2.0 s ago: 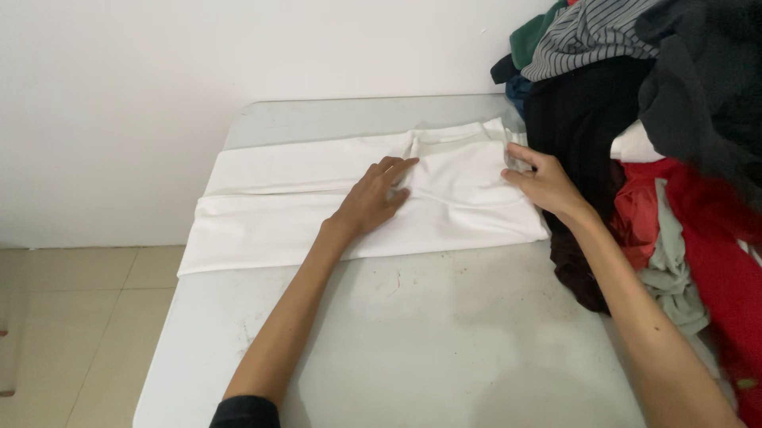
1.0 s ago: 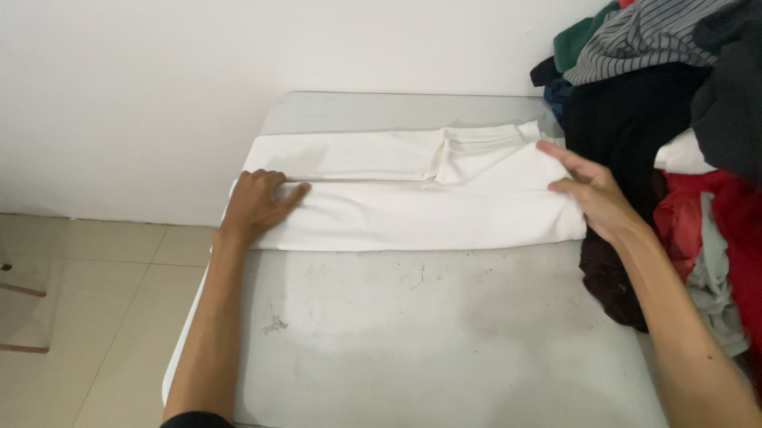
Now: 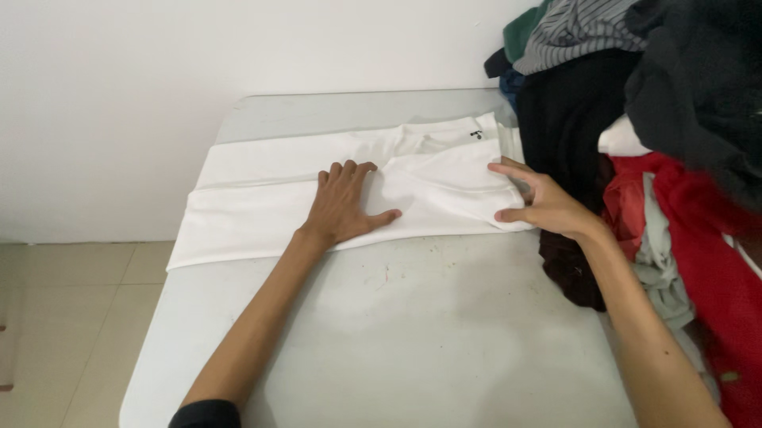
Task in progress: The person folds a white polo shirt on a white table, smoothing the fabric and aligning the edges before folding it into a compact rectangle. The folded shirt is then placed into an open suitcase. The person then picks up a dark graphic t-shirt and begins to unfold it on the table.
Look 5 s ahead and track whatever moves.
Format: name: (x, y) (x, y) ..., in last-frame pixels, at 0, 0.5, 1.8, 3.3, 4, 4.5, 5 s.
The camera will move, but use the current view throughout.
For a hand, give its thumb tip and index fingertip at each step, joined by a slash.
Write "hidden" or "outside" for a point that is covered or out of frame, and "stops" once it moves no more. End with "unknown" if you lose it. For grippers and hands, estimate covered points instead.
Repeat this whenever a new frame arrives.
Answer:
white polo shirt: (363, 190) (369, 192) (368, 201) (367, 214) (369, 218) (371, 218) (368, 212)
left hand: (396, 217)/(370, 169) (414, 208)/(394, 168) (378, 240)/(356, 183) (402, 173)/(388, 155) (403, 157)/(393, 144) (399, 174)/(432, 135) (414, 175)/(407, 127)
right hand: (496, 221)/(485, 169) (507, 198)/(507, 175) (511, 260)/(519, 224) (489, 206)/(501, 194) (492, 199)/(495, 198) (496, 215)/(479, 178) (491, 207)/(494, 177)

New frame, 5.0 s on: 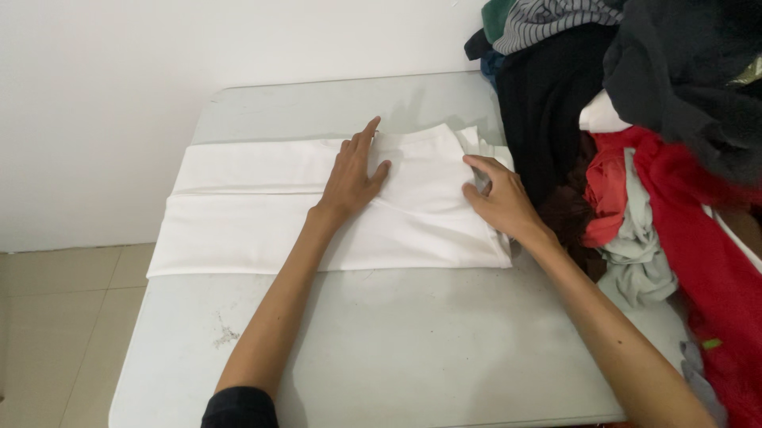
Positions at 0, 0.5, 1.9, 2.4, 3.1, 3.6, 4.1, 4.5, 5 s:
white polo shirt: (343, 206) (339, 203) (336, 204) (331, 206) (336, 203) (333, 208) (317, 210) (325, 207) (326, 210)
left hand: (387, 165)/(376, 115) (308, 204)/(293, 170) (438, 251)/(406, 186) (415, 231)/(402, 185) (373, 162)/(353, 146) (377, 157)/(368, 149) (381, 174)/(376, 166) (381, 205)/(383, 206) (384, 229)/(391, 205)
right hand: (467, 192)/(468, 162) (424, 206)/(443, 168) (450, 191)/(448, 164) (429, 213)/(429, 177) (426, 210)/(431, 173) (428, 210)/(432, 176) (483, 165)/(475, 162) (481, 167)/(468, 172) (451, 196)/(446, 189)

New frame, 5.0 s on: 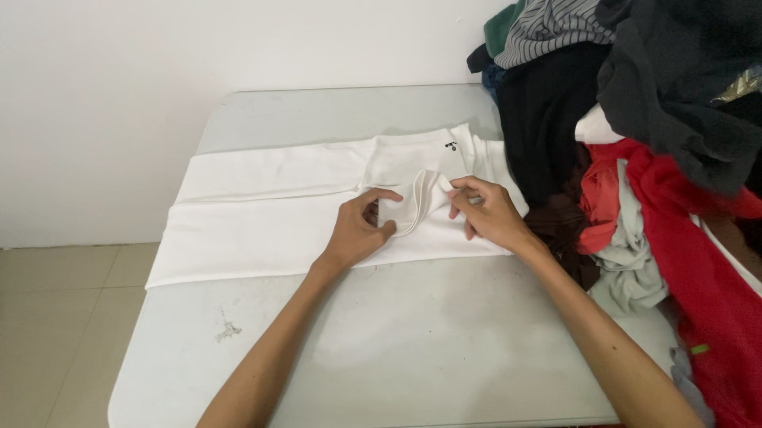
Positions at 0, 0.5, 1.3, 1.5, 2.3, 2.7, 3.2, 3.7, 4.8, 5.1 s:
left hand: (388, 226)/(395, 203) (386, 223)/(392, 198) (390, 235)/(384, 192) (385, 222)/(380, 198) (378, 204)/(375, 184) (369, 195)/(366, 189) (368, 196)/(372, 182) (369, 196)/(366, 171) (352, 210)/(339, 175) (343, 215)/(318, 177)
right hand: (453, 197)/(448, 191) (462, 214)/(460, 201) (467, 222)/(465, 190) (463, 200)/(467, 183) (429, 224)/(438, 190) (459, 192)/(462, 184) (462, 192)/(460, 179) (464, 189)/(464, 175) (425, 208)/(440, 175) (416, 184)/(420, 149)

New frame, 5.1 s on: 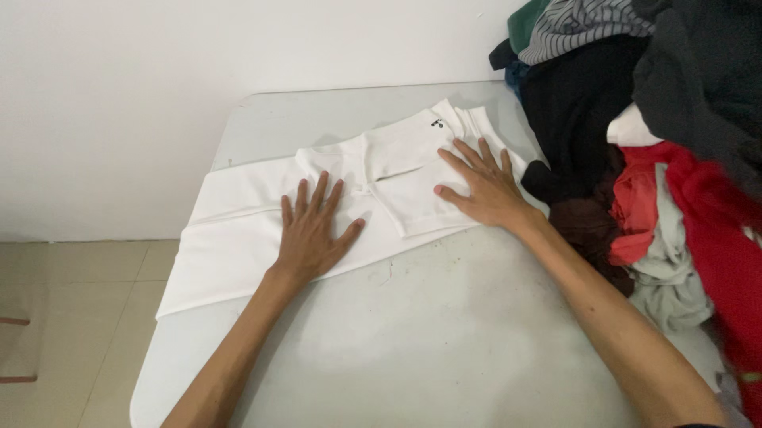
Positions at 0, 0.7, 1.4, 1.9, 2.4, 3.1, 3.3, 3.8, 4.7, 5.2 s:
left hand: (359, 225)/(334, 185) (376, 209)/(340, 176) (230, 249)/(220, 252) (199, 259)/(197, 264) (184, 264)/(174, 254) (258, 228)/(259, 222) (279, 224)/(275, 220) (280, 228)/(268, 217) (216, 254)/(216, 243) (201, 248)/(209, 247)
right hand: (437, 192)/(441, 153) (471, 123)/(475, 110) (316, 214)/(312, 202) (324, 198)/(326, 195) (309, 217)/(310, 213) (349, 183)/(340, 186) (346, 194)/(342, 190) (338, 173)/(339, 174) (337, 190)/(332, 188) (337, 186)/(332, 186)

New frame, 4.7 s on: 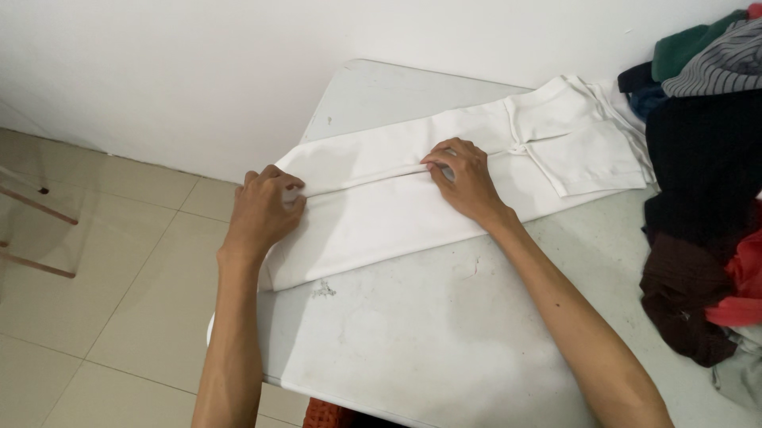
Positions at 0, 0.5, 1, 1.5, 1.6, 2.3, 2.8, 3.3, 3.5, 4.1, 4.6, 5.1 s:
white polo shirt: (450, 176) (448, 178) (451, 176) (450, 178) (451, 178) (451, 183) (471, 173) (482, 159) (486, 159) (515, 146) (511, 166) (537, 224)
left hand: (297, 202)/(298, 190) (285, 192)/(290, 193) (270, 174)/(266, 196) (261, 160)/(239, 153) (260, 157)/(240, 155) (260, 148)/(265, 160) (275, 129)/(277, 136) (390, 91)/(392, 97) (410, 108)/(407, 114) (461, 87)/(448, 95) (453, 127)/(439, 122) (471, 224)/(447, 219)
right hand: (431, 168)/(425, 165) (432, 164)/(427, 163) (418, 180)/(410, 170) (416, 181)/(411, 168) (401, 193)/(396, 175) (325, 277)/(328, 270) (376, 215)/(374, 219) (498, 146)/(483, 152) (468, 176)/(484, 160) (570, 153)/(561, 141) (541, 171)/(545, 161) (582, 211)/(569, 207)

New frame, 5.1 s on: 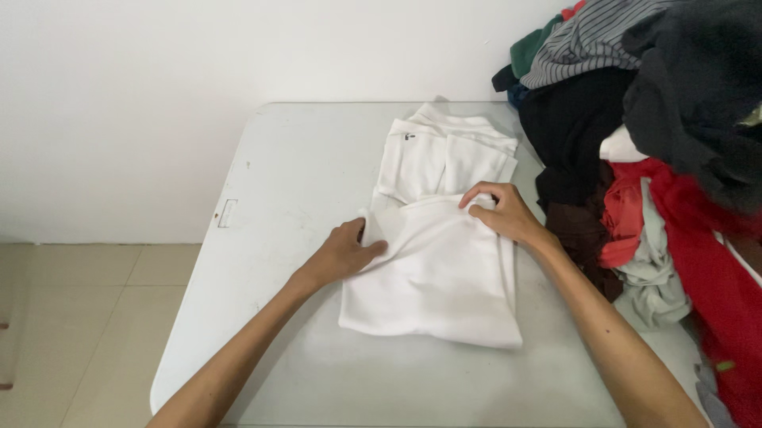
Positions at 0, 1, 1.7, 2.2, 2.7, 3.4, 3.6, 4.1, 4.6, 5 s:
white polo shirt: (438, 232) (449, 238) (451, 257) (467, 277) (458, 273) (467, 286) (461, 268) (455, 259) stops
left hand: (383, 246)/(364, 247) (404, 222)/(385, 198) (402, 206)/(384, 232) (423, 219)/(416, 223) (407, 220)/(396, 208) (403, 211)/(394, 215) (396, 181)/(387, 185) (386, 160)/(378, 166) (394, 161)/(384, 158) (402, 172)/(391, 150)
right hand: (471, 213)/(461, 211) (503, 210)/(499, 191) (500, 225)/(497, 212) (521, 228)/(518, 212) (508, 224)/(506, 208) (527, 220)/(515, 201) (520, 180)/(511, 163) (501, 171)/(499, 161) stops

